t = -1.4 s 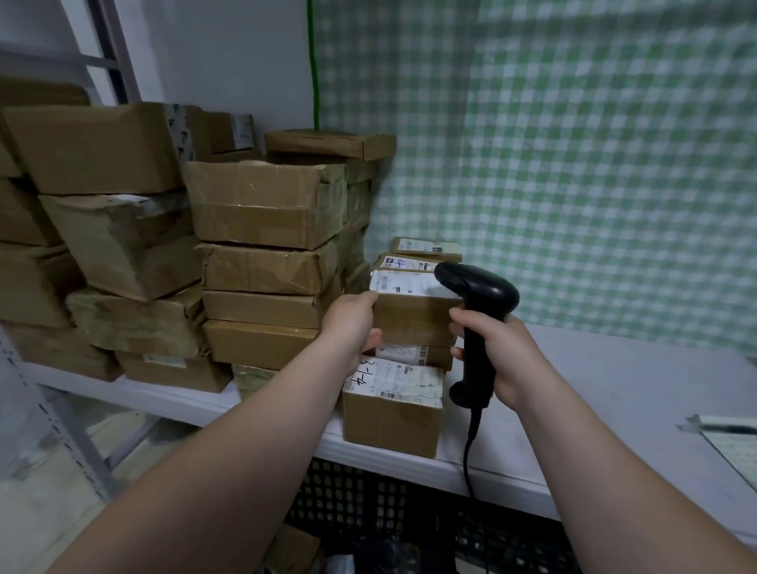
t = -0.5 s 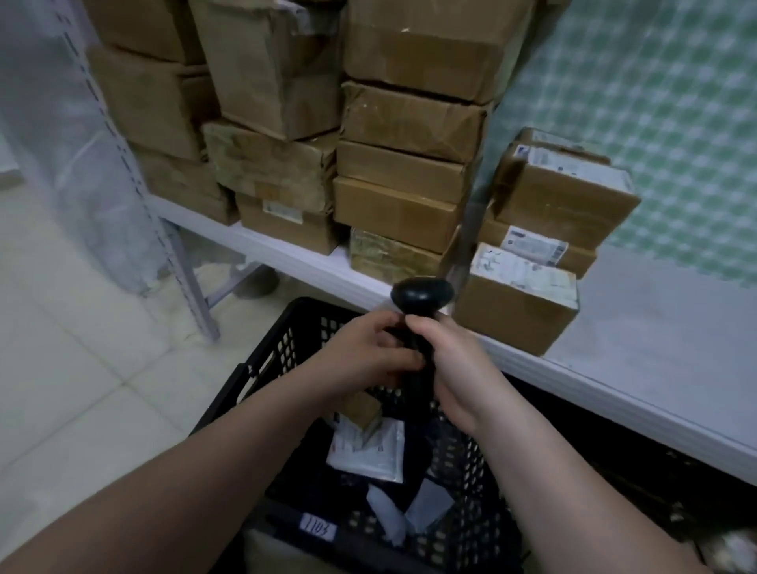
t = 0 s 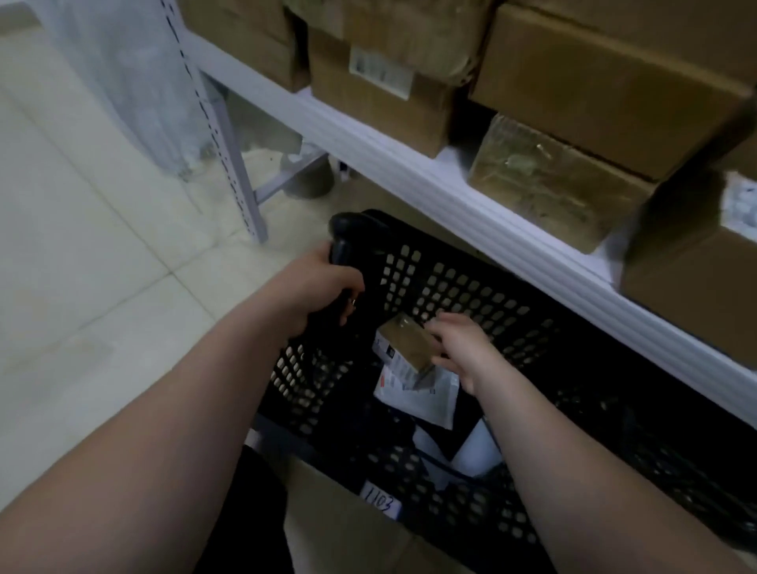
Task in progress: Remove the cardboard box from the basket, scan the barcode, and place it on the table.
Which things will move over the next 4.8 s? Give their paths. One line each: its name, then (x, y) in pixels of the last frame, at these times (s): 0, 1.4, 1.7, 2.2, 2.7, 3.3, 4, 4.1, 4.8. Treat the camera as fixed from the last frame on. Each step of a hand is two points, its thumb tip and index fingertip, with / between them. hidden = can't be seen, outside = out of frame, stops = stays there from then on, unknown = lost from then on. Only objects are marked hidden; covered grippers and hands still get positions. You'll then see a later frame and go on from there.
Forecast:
black barcode scanner: (350, 249) (392, 276) (400, 293) (588, 275) outside hidden outside outside (498, 302)
small cardboard box labelled 220: (407, 348) (434, 349) (472, 353) (620, 364) (700, 395) outside outside outside outside
left hand: (355, 288)/(355, 273) (394, 323)/(405, 299) (414, 344)/(422, 311) (530, 372)/(561, 347) (668, 485)/(688, 404) outside (718, 323)/outside (711, 323)/(741, 275) (477, 367)/(481, 353)
right hand: (421, 322)/(432, 315) (490, 314)/(451, 339) (533, 422)/(520, 317) outside/(707, 291) outside outside outside outside (637, 358)/(664, 396)

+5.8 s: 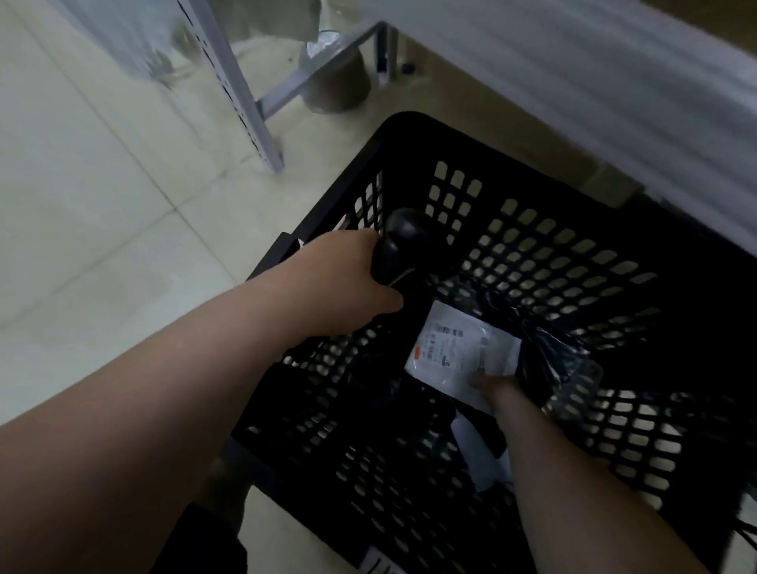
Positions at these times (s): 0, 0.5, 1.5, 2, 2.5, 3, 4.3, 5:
black barcode scanner: (405, 245) (419, 237) hidden hidden hidden hidden hidden hidden
white padded envelope: (462, 355) (457, 338) hidden hidden hidden hidden hidden hidden
left hand: (405, 289)/(389, 274) (420, 295)/(411, 269) unknown
right hand: (462, 379)/(475, 392) (471, 365)/(479, 352) unknown

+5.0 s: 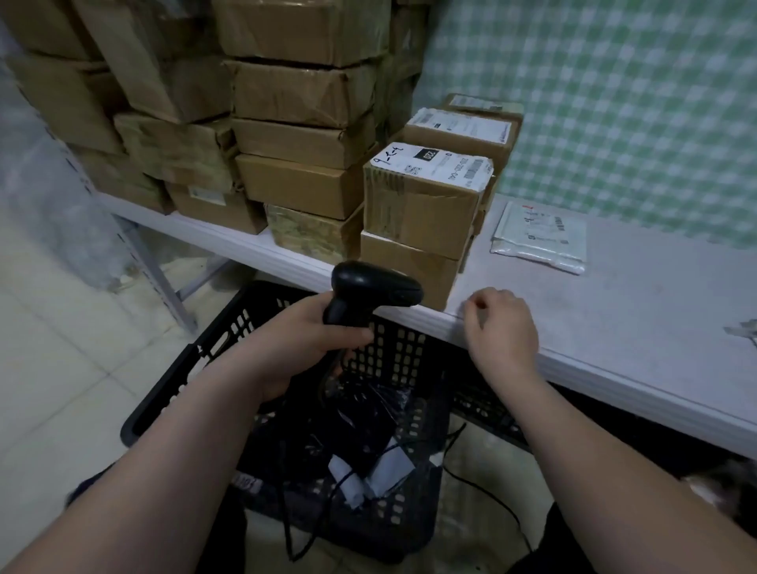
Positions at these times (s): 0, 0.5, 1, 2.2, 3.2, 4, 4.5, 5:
black barcode scanner: (364, 296) (261, 335) (264, 351) (266, 343) (205, 306) (275, 320) (318, 342) (405, 338)
flat black mailer bag: (361, 426) (361, 426) (367, 417) (357, 406) (321, 346) (365, 321) (393, 311) (444, 300)
left hand: (371, 335)/(369, 329) (268, 357)/(267, 348) (254, 366)/(248, 357) (264, 370)/(269, 352) (268, 327)/(258, 315) (284, 374)/(278, 337) (295, 381)/(317, 354) (379, 372)/(412, 340)
right hand: (473, 300)/(471, 302) (345, 402)/(346, 405) (326, 444)/(326, 442) (333, 365)/(325, 369) (323, 351)/(321, 323) (370, 316)/(342, 278) (406, 302)/(381, 262) (492, 313)/(477, 273)

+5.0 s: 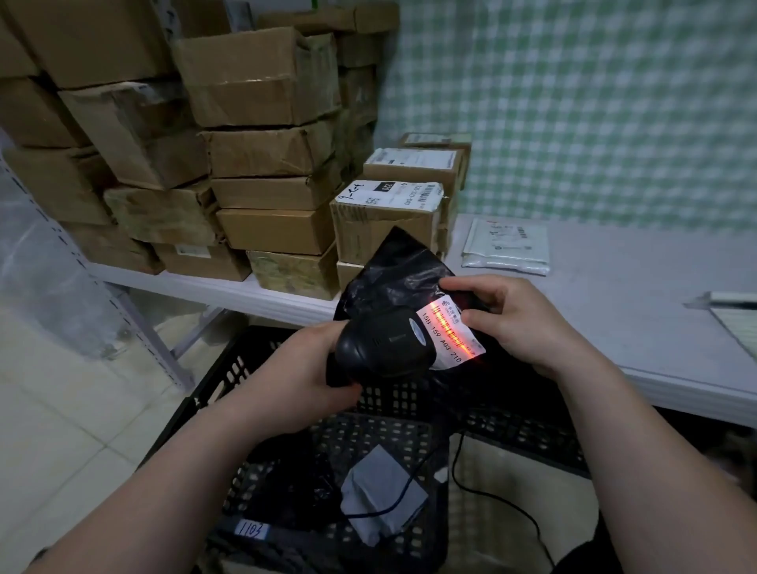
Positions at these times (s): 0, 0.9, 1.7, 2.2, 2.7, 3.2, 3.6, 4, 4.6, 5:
black barcode scanner: (381, 348) (453, 291) (425, 298) (326, 328) (309, 393) (306, 393) (304, 392) (307, 391) (308, 361) (316, 353)
flat black mailer bag: (426, 317) (527, 295) (526, 286) (533, 283) stops
light grey mailer bag: (382, 494) (382, 494) (382, 494) (382, 494) (382, 494) (390, 480) (386, 479) (388, 476) (349, 438) (369, 435)
left hand: (363, 384)/(385, 347) (439, 325)/(458, 301) (418, 334)/(433, 304) (330, 366)/(331, 339) (305, 411)/(297, 402) (305, 407)/(294, 396) (302, 407)/(294, 398) (307, 404)/(295, 398) (309, 386)/(306, 376) (329, 400)/(330, 373)
right hand: (461, 317)/(439, 282) (572, 280)/(573, 262) (489, 303)/(484, 279) (389, 348)/(403, 360) (370, 457)/(375, 462) (372, 531)/(365, 509) (364, 527)/(362, 512) (360, 514)/(362, 502) (348, 413)/(345, 402) (362, 367)/(365, 368)

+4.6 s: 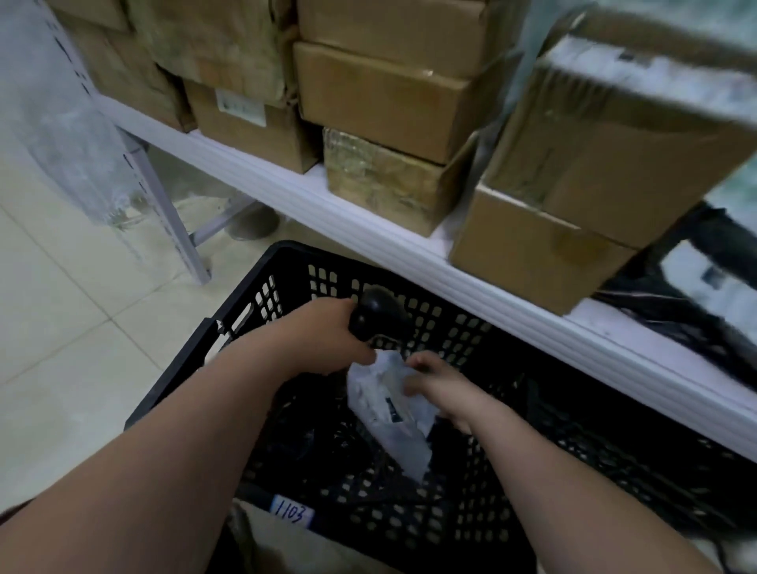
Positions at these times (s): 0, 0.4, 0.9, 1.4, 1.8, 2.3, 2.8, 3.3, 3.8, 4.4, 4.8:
black barcode scanner: (378, 316) (429, 330) (417, 314) (392, 334) (395, 365) (397, 355) (402, 353) (548, 322) (567, 317) (471, 288) (365, 280)
light grey mailer bag: (393, 411) (466, 462) (480, 419) (541, 380) (547, 380) (542, 369) (567, 371) outside (714, 266) (731, 270) (733, 278)
left hand: (376, 352)/(370, 335) (436, 413)/(440, 365) (423, 393)/(429, 366) (373, 400)/(401, 365) (347, 413)/(378, 402) (347, 398)/(396, 404) (354, 405)/(380, 376) (520, 389)/(521, 349) (532, 368)/(555, 338) (441, 351)/(466, 323) (352, 334)/(361, 309)
right hand: (402, 384)/(400, 369) (495, 372)/(484, 365) (521, 367)/(530, 341) (600, 339)/(618, 319) (587, 338)/(615, 315) (579, 329)/(604, 308) (620, 333)/(622, 316) outside (739, 319)/outside (723, 333)/(737, 320) (514, 311)/(507, 317)

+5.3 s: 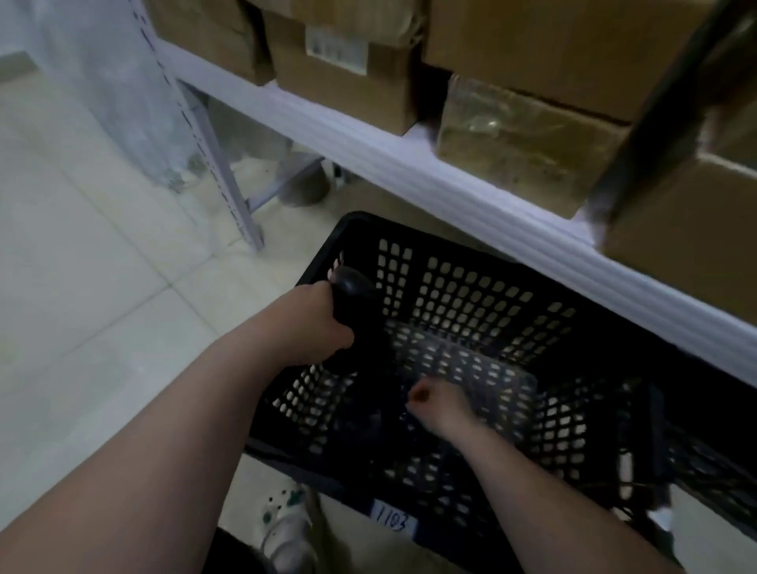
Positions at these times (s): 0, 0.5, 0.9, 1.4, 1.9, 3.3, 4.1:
black barcode scanner: (352, 302) (338, 299) (350, 292) (403, 269) (466, 259) (525, 251) (524, 285)
crumpled black mailer bag: (378, 420) (351, 427) (358, 427) (462, 413) (626, 394) (571, 348) (574, 348)
left hand: (351, 333)/(342, 316) (333, 324)/(322, 315) (342, 318)/(331, 310) (412, 318)/(408, 296) (516, 324)/(493, 279) (524, 325)/(520, 296) (512, 357)/(489, 308)
right hand: (406, 401)/(404, 401) (370, 426)/(352, 414) (365, 417)/(364, 419) (470, 368)/(453, 370) (598, 370)/(653, 412) (647, 284)/(639, 303) (654, 286)/(639, 306)

